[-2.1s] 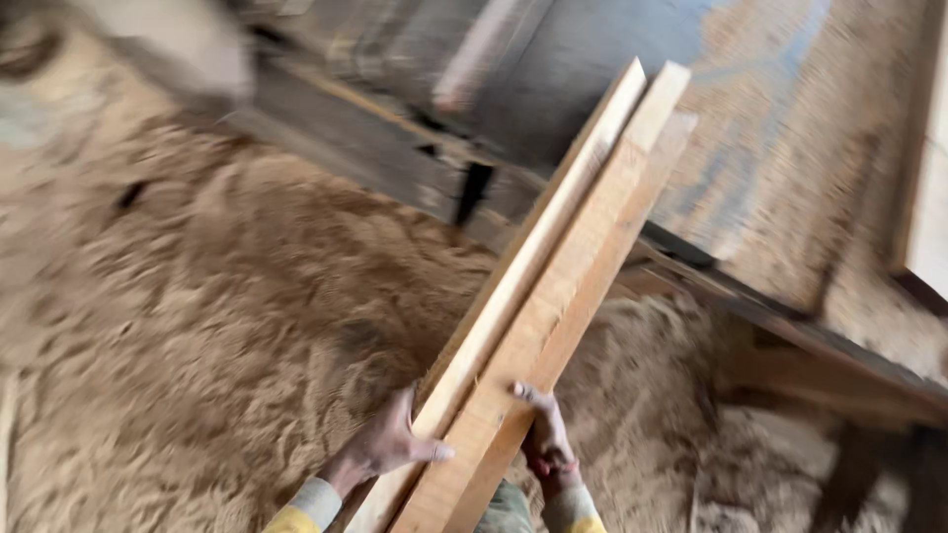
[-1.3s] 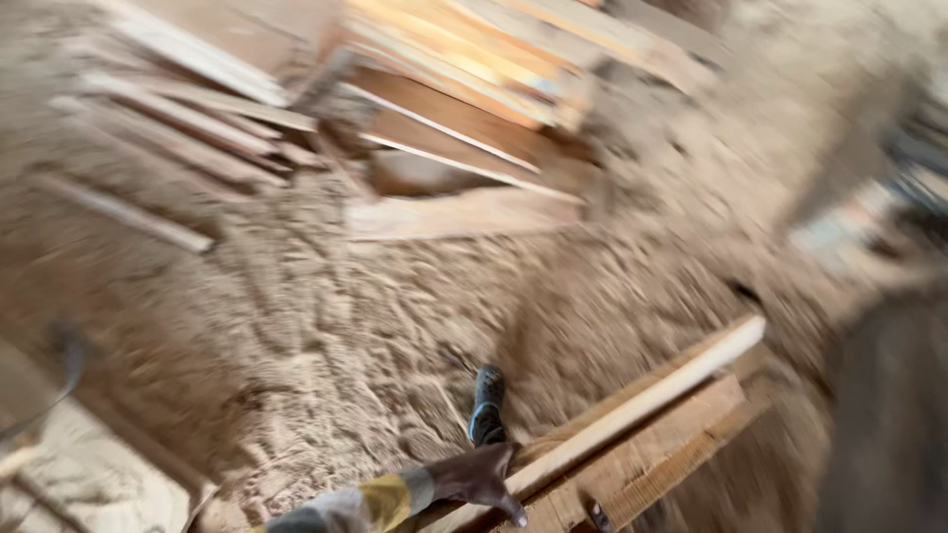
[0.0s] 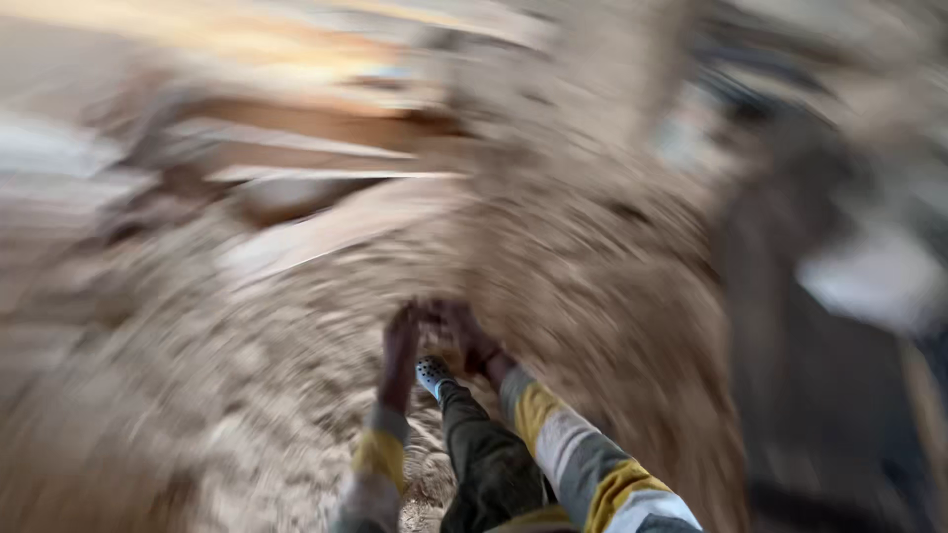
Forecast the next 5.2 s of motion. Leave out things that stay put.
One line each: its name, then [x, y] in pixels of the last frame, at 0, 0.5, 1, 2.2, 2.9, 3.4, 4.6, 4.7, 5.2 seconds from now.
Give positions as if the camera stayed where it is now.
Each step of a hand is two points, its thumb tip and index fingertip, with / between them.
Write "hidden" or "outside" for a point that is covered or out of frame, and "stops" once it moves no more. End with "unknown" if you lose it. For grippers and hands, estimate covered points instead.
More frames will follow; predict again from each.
left hand: [414, 309]/[429, 307] [543, 529]/[555, 505] outside outside outside outside outside outside outside
right hand: [443, 299]/[429, 302] [559, 519]/[551, 506] outside outside outside outside outside outside outside

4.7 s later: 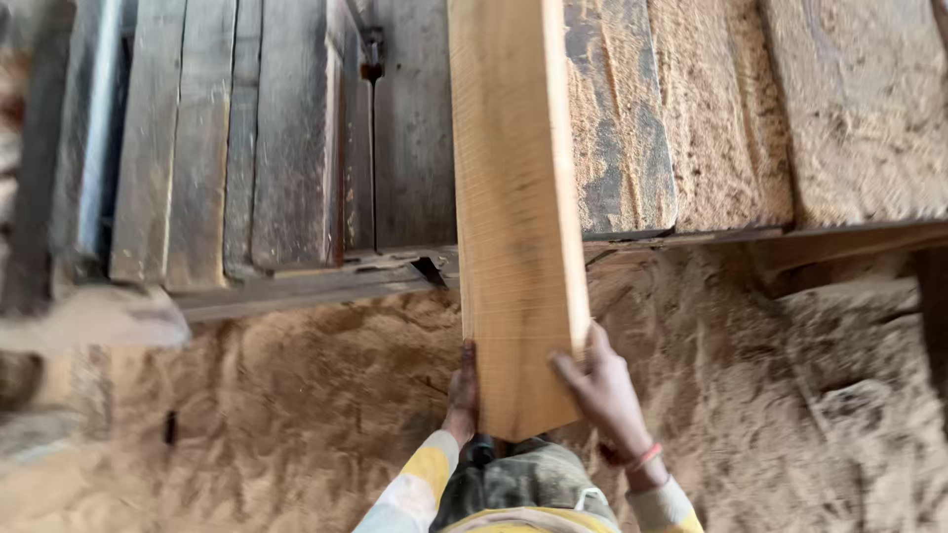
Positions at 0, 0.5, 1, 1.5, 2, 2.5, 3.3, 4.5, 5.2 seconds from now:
pale wooden plank: [515, 185] [471, 156] [511, 171] [434, 162] [422, 201] [399, 367] [309, 400] [316, 326] [312, 238]
left hand: [466, 348]/[494, 364] [458, 355]/[503, 361] [456, 356]/[471, 361] [430, 336]/[421, 303] [413, 373]/[401, 331] [387, 485]/[409, 471] [339, 518]/[359, 488] [334, 463]/[359, 445] [340, 397]/[364, 389]
right hand: [554, 355]/[573, 319] [439, 382]/[485, 295] [551, 346]/[586, 294] [512, 302]/[499, 306] [492, 332]/[471, 334] [481, 505]/[491, 484] [417, 522]/[468, 454] [420, 453]/[477, 399] [414, 388]/[464, 338]

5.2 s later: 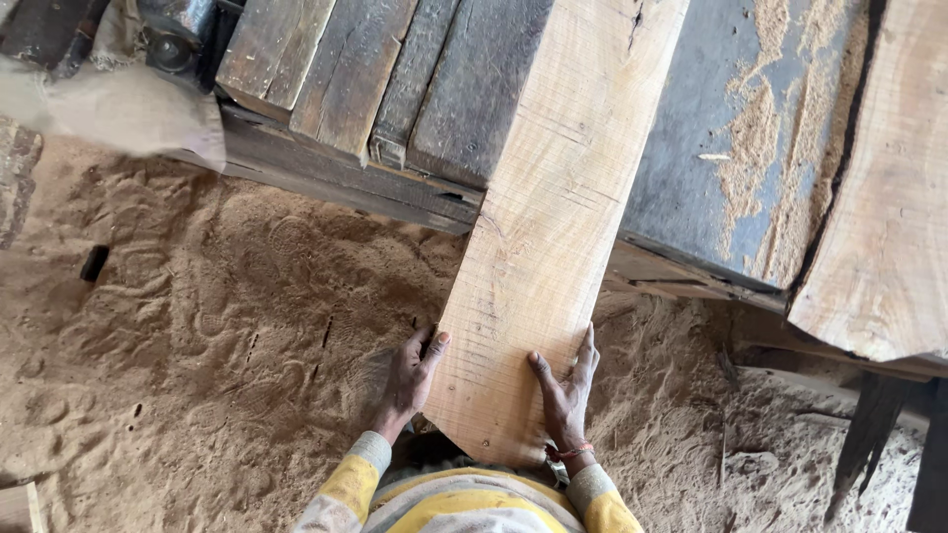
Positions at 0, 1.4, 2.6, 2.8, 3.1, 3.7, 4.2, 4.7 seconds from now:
pale wooden plank: [566, 170] [610, 21] [579, 85] [579, 120] [582, 120] [610, 0] [619, 14] outside
left hand: [445, 335]/[451, 331] [497, 259]/[492, 311] [559, 214]/[549, 243] [563, 207]/[566, 240] [577, 182]/[569, 206] [579, 132]/[568, 156] [564, 118]/[554, 142] [570, 128]/[553, 142]
right hand: [531, 355]/[589, 323] [576, 215]/[628, 184] [586, 188]/[617, 175] [593, 179]/[624, 168] [590, 163]/[618, 149] [610, 99]/[641, 87] [633, 34]/[663, 23] outside

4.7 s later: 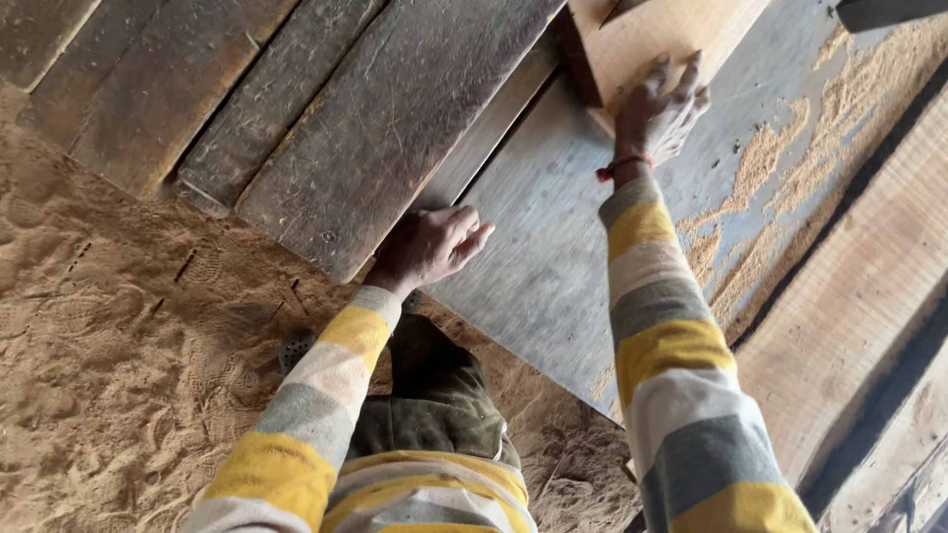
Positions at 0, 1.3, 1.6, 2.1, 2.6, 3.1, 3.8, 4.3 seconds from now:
pale wooden plank: [659, 30] [376, 386] [345, 386] [361, 370] [405, 311] [450, 267] [537, 165] [559, 120]
left hand: [488, 227]/[464, 232] outside outside [156, 532]/[187, 521] [200, 473]/[200, 493] [219, 526]/[237, 437] [324, 371]/[353, 345] [368, 260]/[409, 263]
right hand: [670, 57]/[706, 53] outside outside outside/[319, 524] [272, 530]/[349, 474] [341, 439]/[417, 397] [438, 321]/[514, 284] [492, 236]/[552, 223]

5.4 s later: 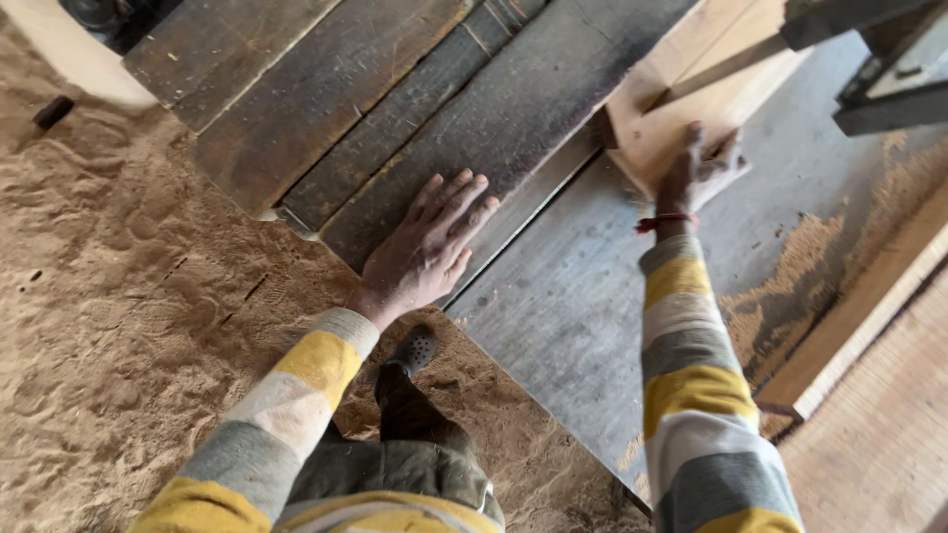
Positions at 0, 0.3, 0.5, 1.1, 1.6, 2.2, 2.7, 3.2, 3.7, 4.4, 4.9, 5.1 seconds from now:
pale wooden plank: [711, 67] [714, 59] [739, 78] [463, 427] [263, 527] [284, 481] [364, 390] [470, 302] [519, 282] [587, 232] [652, 148] [665, 125]
left hand: [472, 250]/[492, 195] [469, 244]/[492, 195] [468, 241]/[494, 195] [357, 455]/[343, 381] outside [192, 520]/[226, 494] [249, 460]/[266, 453] [334, 370]/[332, 360] [331, 436]/[355, 370] [417, 276]/[454, 259] [526, 209]/[555, 163] [485, 255]/[506, 192]
right hand: [696, 123]/[738, 131] [718, 103]/[761, 109] [724, 100]/[763, 106] [400, 485]/[448, 463] outside outside/[321, 505] [302, 486]/[375, 449] [376, 405]/[444, 372] [434, 352]/[491, 324] [532, 261]/[569, 242] [599, 197]/[616, 182] [637, 161]/[646, 144]

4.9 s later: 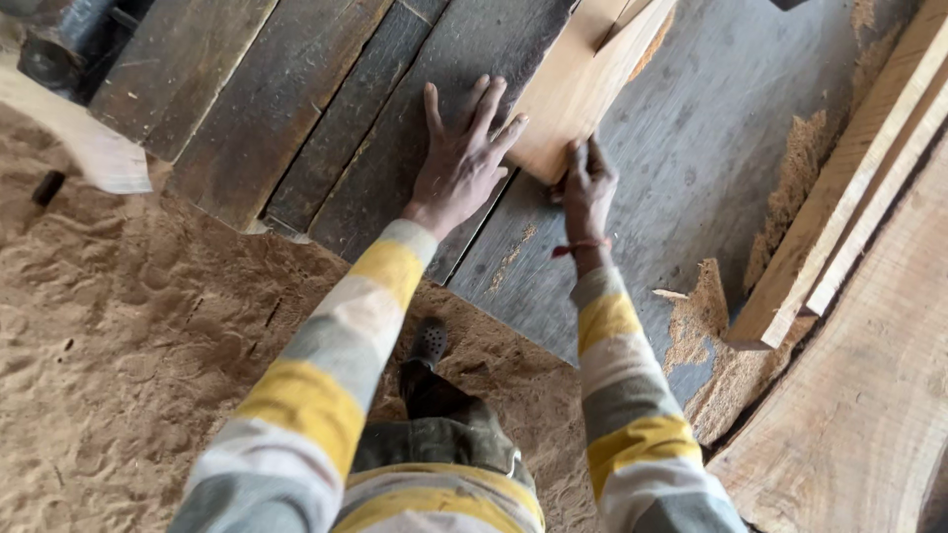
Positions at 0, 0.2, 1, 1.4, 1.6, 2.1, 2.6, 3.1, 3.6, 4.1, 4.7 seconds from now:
pale wooden plank: [592, 67] [608, 47] [728, 119] [728, 119] [728, 119] [728, 119] [728, 119] [728, 119] [728, 119] [616, 451] [314, 489]
wide dark wooden board: [444, 111] [444, 111] [444, 111] [444, 111] [444, 111] [444, 111] [444, 111] [499, 127] [461, 111] stops
narrow dark wooden batten: [353, 116] [353, 116] [353, 116] [353, 116] [353, 116] [353, 116] [378, 80] [397, 116] [369, 102] stops
left hand: [504, 170]/[521, 118] [473, 222]/[477, 154] [455, 225]/[455, 172] [453, 273]/[447, 211] [442, 315]/[437, 263] [417, 370]/[405, 322] [285, 220]/[304, 225] [321, 290]/[255, 265] [332, 356]/[265, 323] [433, 471]/[457, 449] outside
right hand: [574, 143]/[588, 126] [603, 100]/[610, 82] [692, 60]/[682, 73] [669, 255]/[655, 255] [684, 257]/[695, 249] [657, 224]/[672, 213] [524, 296]/[526, 281] [449, 213]/[509, 162] [673, 273]/[715, 251] [565, 412]/[554, 374] [346, 446]/[384, 416]

